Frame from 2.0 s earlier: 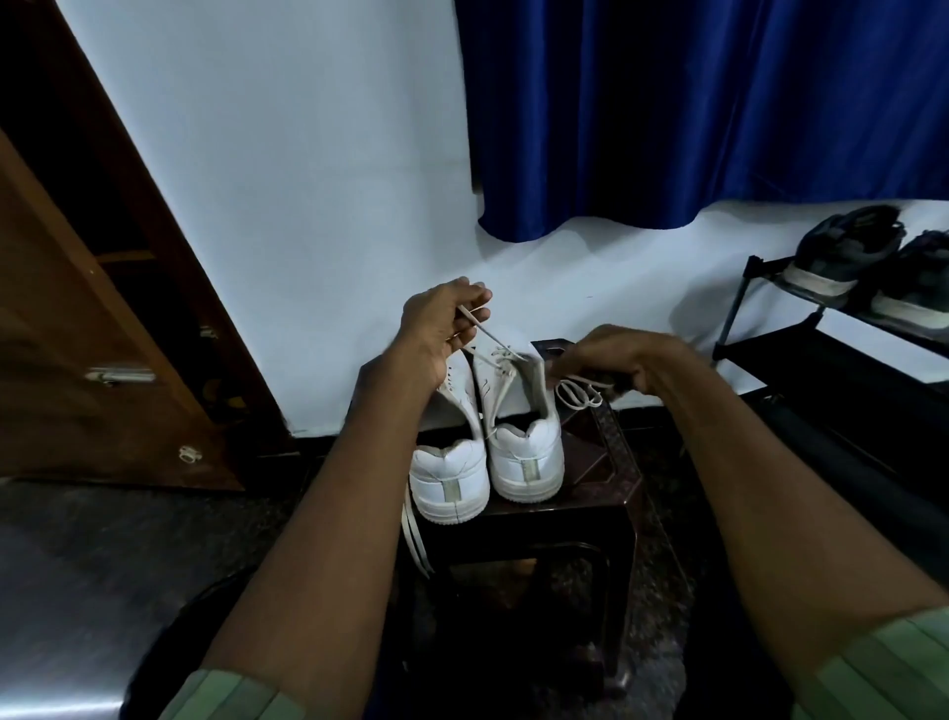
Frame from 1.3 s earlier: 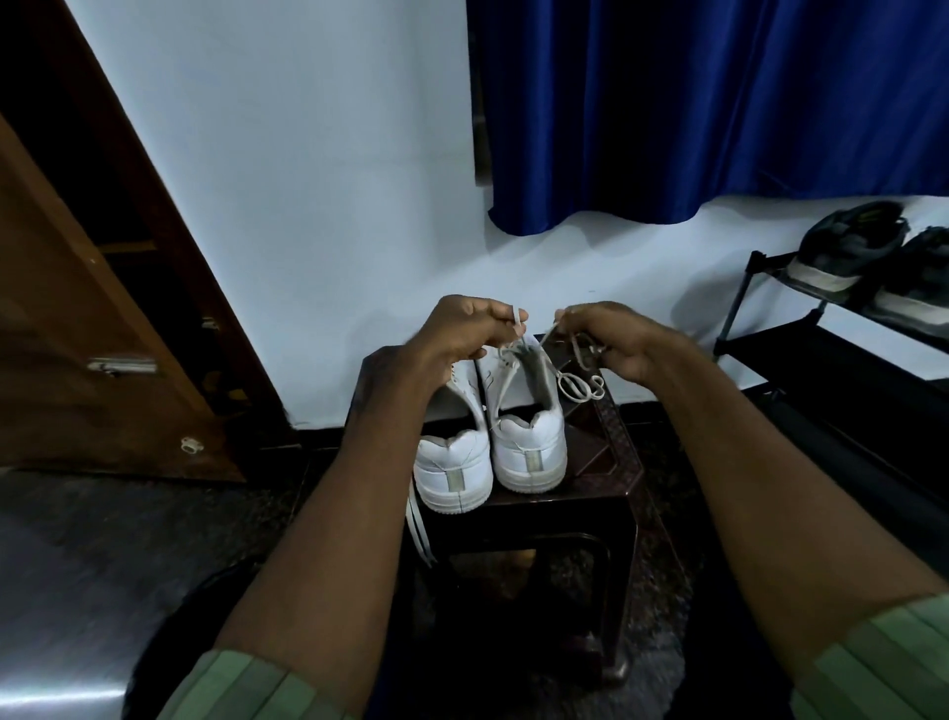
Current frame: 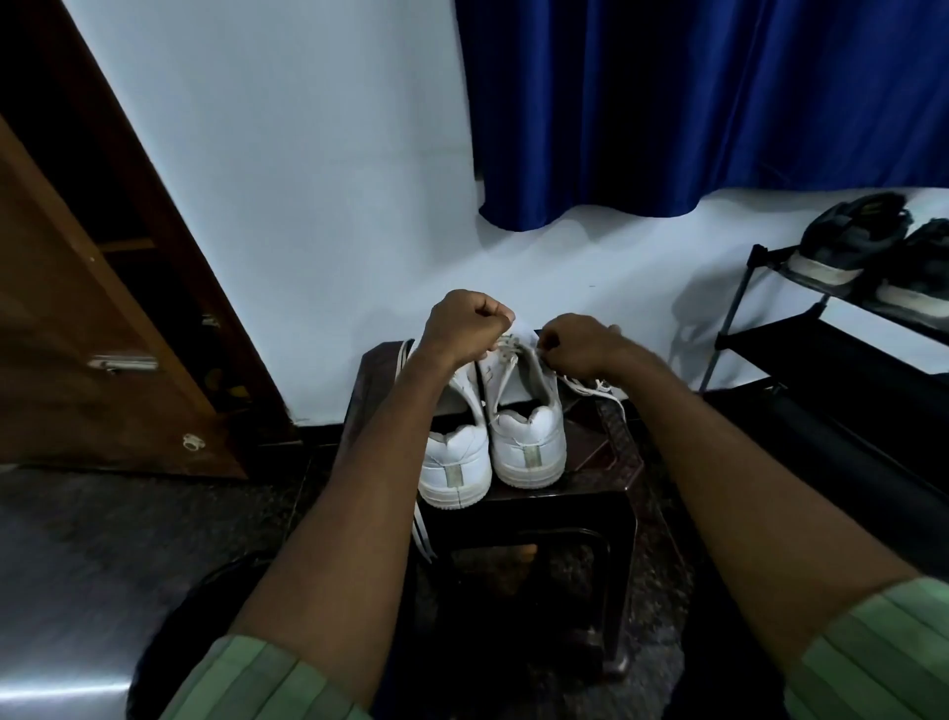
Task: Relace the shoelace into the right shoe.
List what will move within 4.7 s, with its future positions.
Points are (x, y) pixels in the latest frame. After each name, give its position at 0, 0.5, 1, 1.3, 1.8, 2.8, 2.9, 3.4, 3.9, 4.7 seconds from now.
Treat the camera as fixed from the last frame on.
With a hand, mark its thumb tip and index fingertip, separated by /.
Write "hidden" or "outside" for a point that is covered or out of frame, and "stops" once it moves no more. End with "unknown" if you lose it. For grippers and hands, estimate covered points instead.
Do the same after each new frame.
white shoelace: (537, 353) (551, 353) (546, 349) (537, 347) (530, 341) (534, 352) (534, 355) (507, 351) (509, 354) (521, 328)
left hand: (503, 319)/(511, 323) (544, 296)/(535, 328) (532, 270)/(526, 309) (532, 304)/(536, 303) (499, 288)/(511, 281) (509, 364)/(492, 368) (491, 360)/(484, 366) (480, 363)/(472, 364) (472, 357)/(482, 365) (493, 281)/(476, 326)
right hand: (546, 356)/(550, 365) (542, 306)/(524, 290) (546, 304)/(542, 300) (542, 302)/(547, 295) (518, 298)/(516, 306) (526, 342)/(526, 343) (523, 345)/(523, 347) (517, 356)/(510, 360) (505, 366)/(506, 360) (536, 263)/(543, 286)

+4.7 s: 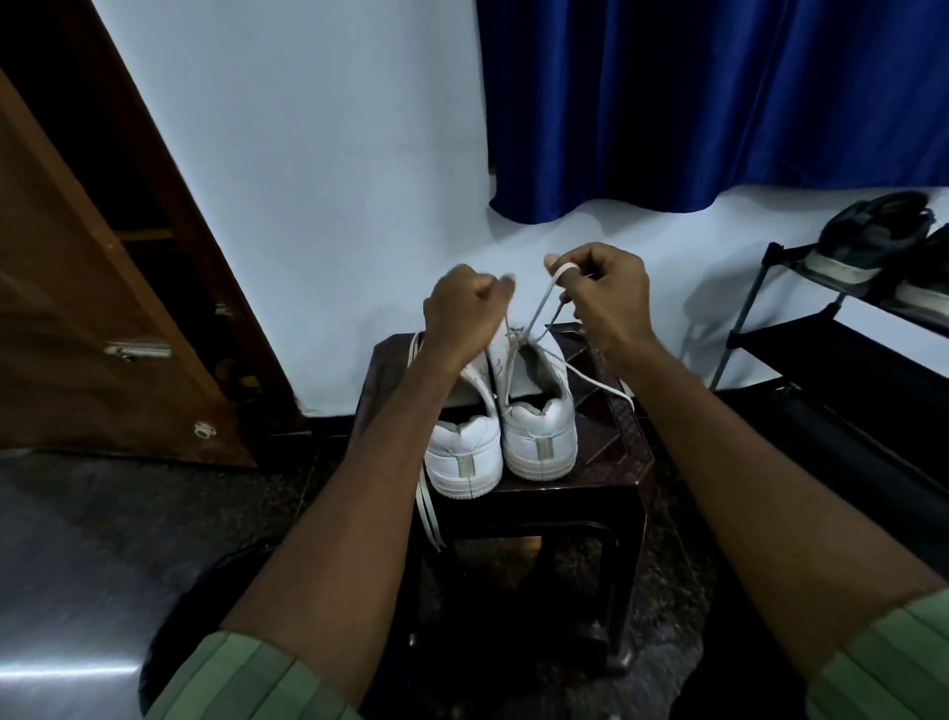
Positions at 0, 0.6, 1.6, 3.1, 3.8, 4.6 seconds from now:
white shoelace: (535, 321) (527, 329) (527, 339) (523, 325) (531, 327) (524, 335)
left hand: (508, 273)/(491, 318) (507, 294)/(479, 330) (489, 328)/(468, 346) (502, 257)/(506, 279) (499, 271)/(499, 300) (486, 363)/(489, 365)
right hand: (552, 256)/(559, 279) (527, 304)/(524, 310) (541, 361)/(560, 355) (569, 310)/(557, 303) (598, 296)/(591, 301) (534, 336)/(529, 334)

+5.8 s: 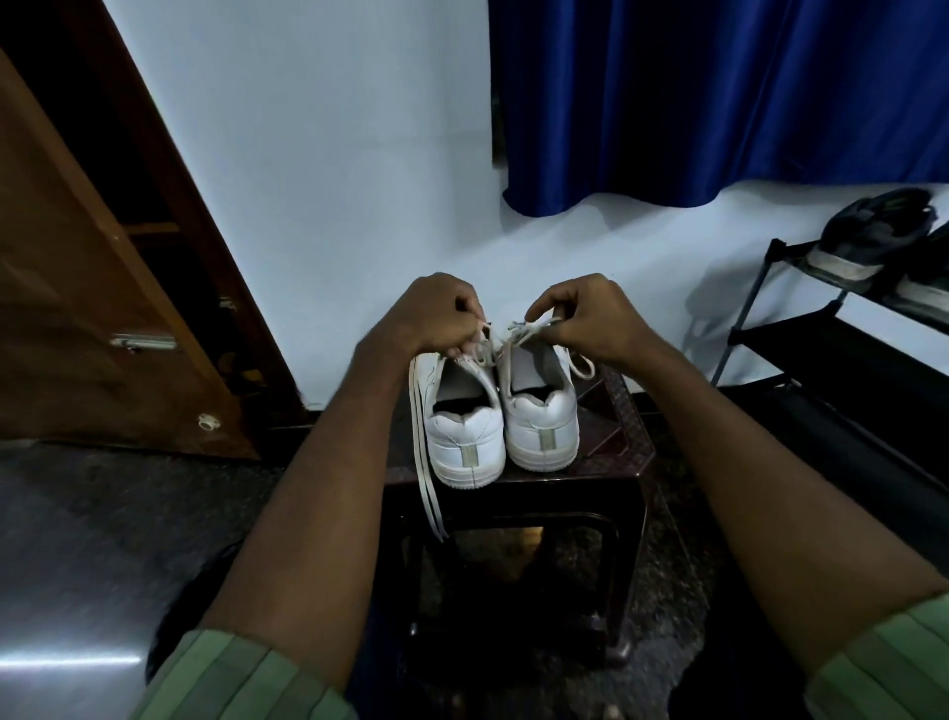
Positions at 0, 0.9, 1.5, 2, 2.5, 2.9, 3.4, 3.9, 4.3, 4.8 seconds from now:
white shoelace: (525, 328) (513, 327) (512, 338) (504, 345) (498, 364) (518, 328) (522, 332) (521, 330) (527, 323) (546, 321)
left hand: (462, 329)/(478, 332) (508, 276)/(488, 301) (521, 317)/(488, 328) (507, 281)/(495, 308) (490, 351)/(498, 340) (493, 256)/(505, 279) (496, 253)/(494, 289) (505, 263)/(502, 298) (516, 302)/(528, 305) (541, 328)/(542, 322)
right hand: (541, 338)/(532, 326) (519, 330)/(509, 317) (539, 343)/(516, 332) (534, 346)/(503, 341) (499, 334)/(521, 356) (547, 261)/(563, 280) (574, 279)/(566, 279) (571, 281)/(552, 283) (537, 341)/(550, 345) (560, 348)/(554, 347)

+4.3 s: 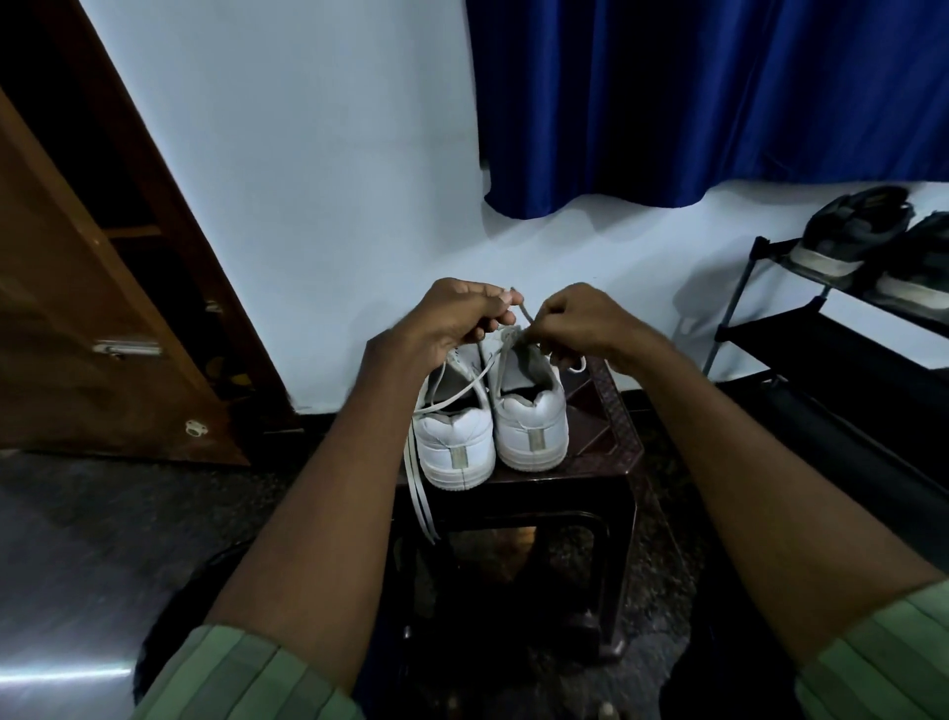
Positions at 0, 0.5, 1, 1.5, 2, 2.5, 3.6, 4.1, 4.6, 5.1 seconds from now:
white shoelace: (516, 324) (535, 321) (549, 330) (542, 326) (524, 331) (513, 326) (537, 323) (520, 336) (519, 331) (513, 329)
left hand: (505, 303)/(516, 305) (530, 329)/(531, 322) (535, 342)/(546, 331) (541, 331)/(541, 325) (536, 327)/(533, 327) (502, 263)/(502, 271) (523, 325)/(522, 310) (513, 335)/(502, 341) (498, 313)/(492, 328) (459, 322)/(457, 334)
right hand: (526, 341)/(539, 345) (550, 347)/(543, 347) (554, 349)/(543, 347) (544, 349)/(539, 344) (560, 351)/(552, 345) (545, 333)/(551, 344) (570, 285)/(575, 289) (541, 319)/(565, 351) (548, 267)/(552, 297) (534, 306)/(564, 314)

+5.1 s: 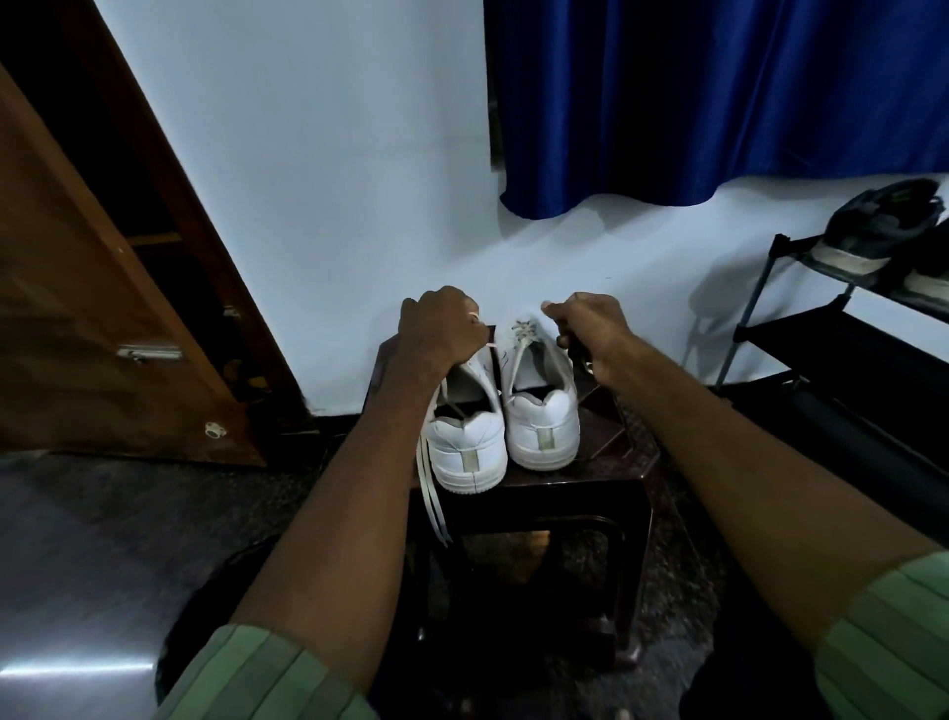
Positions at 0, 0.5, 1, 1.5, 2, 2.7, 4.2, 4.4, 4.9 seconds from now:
white shoelace: (525, 331) (534, 335) (535, 332) (538, 325) (547, 322) (536, 319) (530, 320) (517, 315) (507, 315)
left hand: (471, 325)/(469, 337) (509, 261)/(505, 298) (494, 251)/(493, 290) (517, 251)/(504, 302) (500, 256)/(482, 294) (503, 261)/(515, 259) (524, 283)/(494, 279) (510, 283)/(485, 284) (458, 272)/(468, 275)
right hand: (546, 308)/(577, 316) (539, 253)/(568, 298) (547, 244)/(583, 283) (530, 279)/(551, 288) (540, 283)/(538, 271) (526, 269)/(529, 294) (547, 286)/(545, 285) (545, 289)/(542, 285) (553, 255)/(536, 251)

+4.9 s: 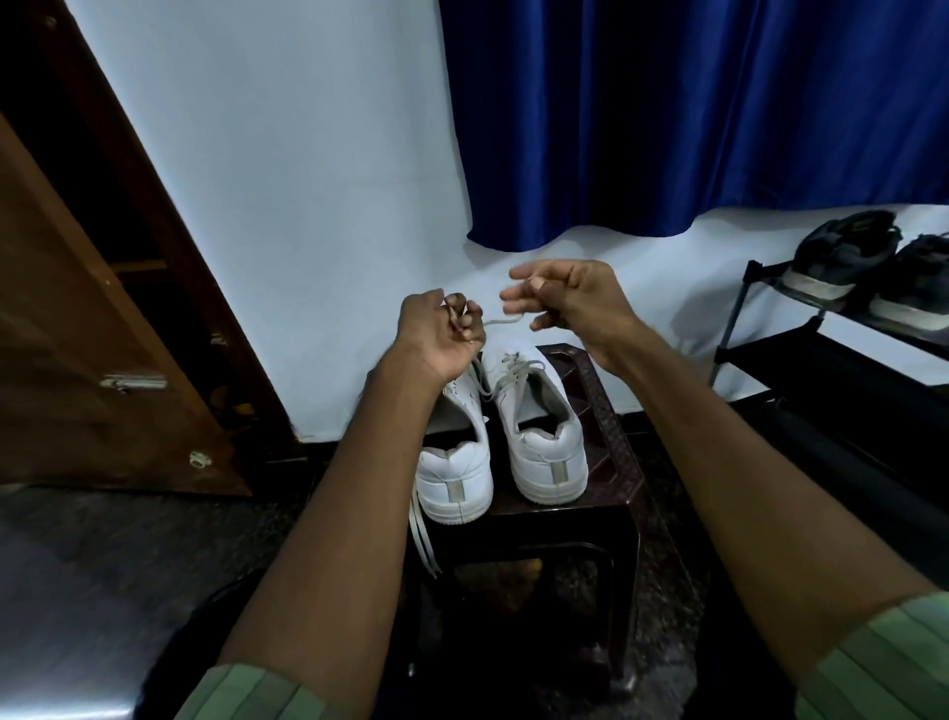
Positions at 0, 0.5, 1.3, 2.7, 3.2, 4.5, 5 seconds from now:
white sneaker: (537, 420) (537, 420) (537, 420) (537, 420) (537, 420) (538, 417) (522, 385)
white shoelace: (491, 344) (480, 352) (477, 347) (506, 336) (508, 205) (537, 107) (522, 127)
left hand: (442, 302)/(452, 306) (451, 315)/(454, 308) (453, 316)/(486, 321) (494, 288)/(501, 286) (516, 48)/(525, 44) outside/(512, 18) outside
right hand: (534, 287)/(517, 282) (485, 331)/(478, 315) (474, 338)/(470, 330) (503, 296)/(499, 298) (528, 93)/(503, 97) outside (551, 94)/(515, 77)

